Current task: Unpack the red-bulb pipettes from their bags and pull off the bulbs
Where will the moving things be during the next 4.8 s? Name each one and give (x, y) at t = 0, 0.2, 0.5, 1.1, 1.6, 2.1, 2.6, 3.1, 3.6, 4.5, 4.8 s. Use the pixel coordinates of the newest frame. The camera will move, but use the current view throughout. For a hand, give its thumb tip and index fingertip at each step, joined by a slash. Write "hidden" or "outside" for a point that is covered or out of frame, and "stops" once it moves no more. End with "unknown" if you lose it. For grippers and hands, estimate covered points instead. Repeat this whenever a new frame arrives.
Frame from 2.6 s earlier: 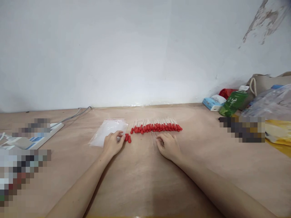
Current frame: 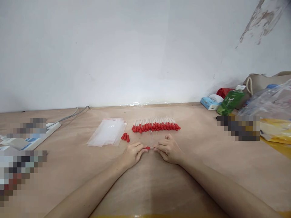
red rubber bulb: (147, 148) (146, 148) (130, 135) (121, 133) hidden hidden hidden hidden hidden hidden hidden
clear glass pipette: (156, 148) (155, 149) (158, 134) (154, 139) hidden hidden hidden hidden hidden hidden hidden
red rubber bulb: hidden hidden hidden (133, 128) (133, 129) (129, 127) (146, 143) (147, 151) (145, 152) hidden hidden
clear glass pipette: hidden hidden hidden (135, 123) (135, 123) (136, 122) (154, 140) (154, 150) (153, 151) (153, 140) hidden
left hand: (147, 150)/(148, 149) (144, 148)/(145, 151) (128, 135)/(131, 132) (124, 134)/(122, 131) (137, 132)/(136, 129) (132, 127)/(132, 125) (141, 146)/(145, 143) (147, 151)/(146, 150) (140, 148)/(141, 152) (134, 133)/(134, 129) (136, 132)/(138, 129)
right hand: (156, 149)/(154, 149) (158, 148)/(156, 149) (166, 137)/(161, 135) (158, 141)/(155, 141) (156, 144)/(155, 139) (156, 142)/(154, 129) (156, 146)/(154, 138) (156, 148)/(156, 151) (159, 149)/(158, 151) (148, 145)/(152, 134) (148, 147)/(151, 135)

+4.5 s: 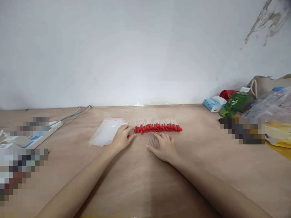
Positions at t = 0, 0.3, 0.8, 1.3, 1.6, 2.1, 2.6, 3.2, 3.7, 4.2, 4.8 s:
red rubber bulb: (135, 130) (135, 130) (133, 129) (143, 140) (149, 145) (145, 146) (145, 146) (145, 148) (124, 126) (124, 136) hidden
clear glass pipette: (137, 124) (137, 124) (137, 123) (153, 137) (157, 146) (156, 146) (155, 146) (156, 148) (160, 137) (158, 143) hidden
left hand: (135, 134)/(136, 130) (138, 133)/(139, 129) (134, 130)/(136, 128) (141, 142)/(142, 141) (147, 148)/(148, 147) (148, 148)/(146, 147) (148, 148)/(148, 145) (143, 148)/(145, 150) (123, 130)/(124, 125) (127, 137)/(128, 135) (133, 129)/(132, 130)
right hand: (149, 146)/(153, 135) (149, 148)/(152, 136) (152, 147)/(153, 133) (160, 144)/(162, 128) (156, 148)/(154, 142) (156, 152)/(158, 148) (158, 148)/(154, 146) (161, 146)/(167, 154) (165, 142)/(161, 139) (157, 154)/(156, 140) (157, 152)/(155, 139)

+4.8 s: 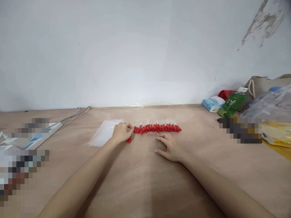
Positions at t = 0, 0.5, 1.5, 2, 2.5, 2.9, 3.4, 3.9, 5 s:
red rubber bulb: (135, 129) (139, 134) (150, 148) (151, 150) (148, 143) (125, 127) (123, 134) (123, 135) hidden
clear glass pipette: (136, 123) (135, 121) (157, 148) (158, 150) (158, 143) (163, 133) (158, 140) (157, 142) hidden
left hand: (133, 129)/(132, 130) (132, 125)/(131, 122) (150, 149)/(150, 146) (150, 150)/(149, 151) (138, 139)/(142, 142) (123, 128)/(126, 125) (126, 135)/(124, 134) (128, 138)/(125, 134) (143, 139)/(145, 136)
right hand: (157, 152)/(155, 139) (156, 154)/(155, 137) (158, 147)/(156, 148) (160, 149)/(156, 150) (165, 144)/(156, 142) (167, 137)/(161, 133) (163, 139)/(160, 138) (158, 138)/(158, 137) (165, 137)/(166, 127)

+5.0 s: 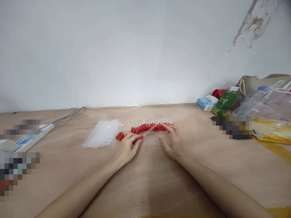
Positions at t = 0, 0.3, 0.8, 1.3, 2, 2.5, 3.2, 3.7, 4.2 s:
red rubber bulb: (140, 138) (145, 144) (146, 150) (131, 135) (120, 135) hidden hidden hidden hidden
clear glass pipette: (149, 130) (153, 144) (153, 150) (159, 134) (154, 140) hidden hidden hidden hidden
red rubber bulb: hidden hidden hidden hidden hidden (133, 130) (143, 142) (146, 148) (133, 139)
clear glass pipette: hidden hidden hidden hidden hidden (136, 123) (152, 140) (154, 148) (154, 135)
left hand: (139, 139)/(141, 136) (144, 146)/(146, 143) (144, 151)/(146, 152) (130, 137)/(133, 134) (126, 132)/(126, 133) (133, 129)/(132, 128) (142, 142)/(144, 139) (144, 148)/(144, 150) (130, 140)/(133, 138)
right hand: (160, 136)/(161, 126) (153, 146)/(151, 142) (155, 150)/(153, 151) (164, 136)/(160, 135) (158, 141)/(155, 139) (155, 142)/(154, 139) (160, 139)/(159, 129) (156, 148)/(154, 148) (160, 137)/(158, 137)

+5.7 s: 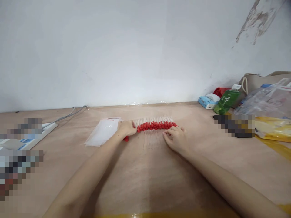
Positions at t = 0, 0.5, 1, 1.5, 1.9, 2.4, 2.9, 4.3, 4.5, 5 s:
red rubber bulb: (135, 127) (135, 133) (145, 147) (142, 148) (118, 124) (111, 125) hidden hidden hidden hidden
clear glass pipette: (134, 122) (145, 127) (153, 147) (156, 149) (151, 137) hidden hidden hidden hidden hidden
red rubber bulb: hidden hidden hidden hidden hidden (138, 130) (137, 129) (148, 152) (147, 154) (145, 151)
clear glass pipette: hidden hidden hidden hidden hidden (139, 122) (139, 122) (155, 152) stops
left hand: (135, 128)/(134, 128) (133, 136)/(135, 131) (145, 149)/(148, 144) (142, 150)/(144, 150) (118, 126)/(119, 122) (117, 127)/(116, 126) (141, 131)/(139, 128) (145, 151)/(145, 154) (145, 153)/(146, 155) (141, 151)/(142, 153)
right hand: (165, 133)/(165, 135) (163, 139)/(165, 126) (156, 147)/(154, 147) (163, 147)/(161, 149) (155, 139)/(151, 139) (137, 144)/(140, 144) (136, 147)/(140, 139) (157, 151)/(157, 153) (158, 153)/(158, 154) (162, 151)/(159, 152)

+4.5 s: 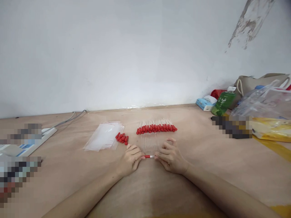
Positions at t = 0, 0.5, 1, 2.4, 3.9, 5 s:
red rubber bulb: (147, 157) (145, 154) (116, 124) hidden hidden hidden
clear glass pipette: (155, 157) (155, 155) (146, 140) hidden hidden hidden
red rubber bulb: hidden hidden (138, 131) (137, 129) (139, 154) (112, 131)
clear glass pipette: hidden hidden (139, 125) (139, 124) (153, 153) hidden
left hand: (145, 156)/(145, 158) (141, 154)/(142, 156) (116, 127)/(117, 124) (139, 131)/(140, 131) (139, 155)/(141, 158) (117, 129)/(116, 131)
right hand: (157, 156)/(157, 157) (161, 154)/(159, 155) (150, 143)/(148, 143) (161, 141)/(161, 144) (157, 153)/(156, 154) (132, 153)/(138, 146)

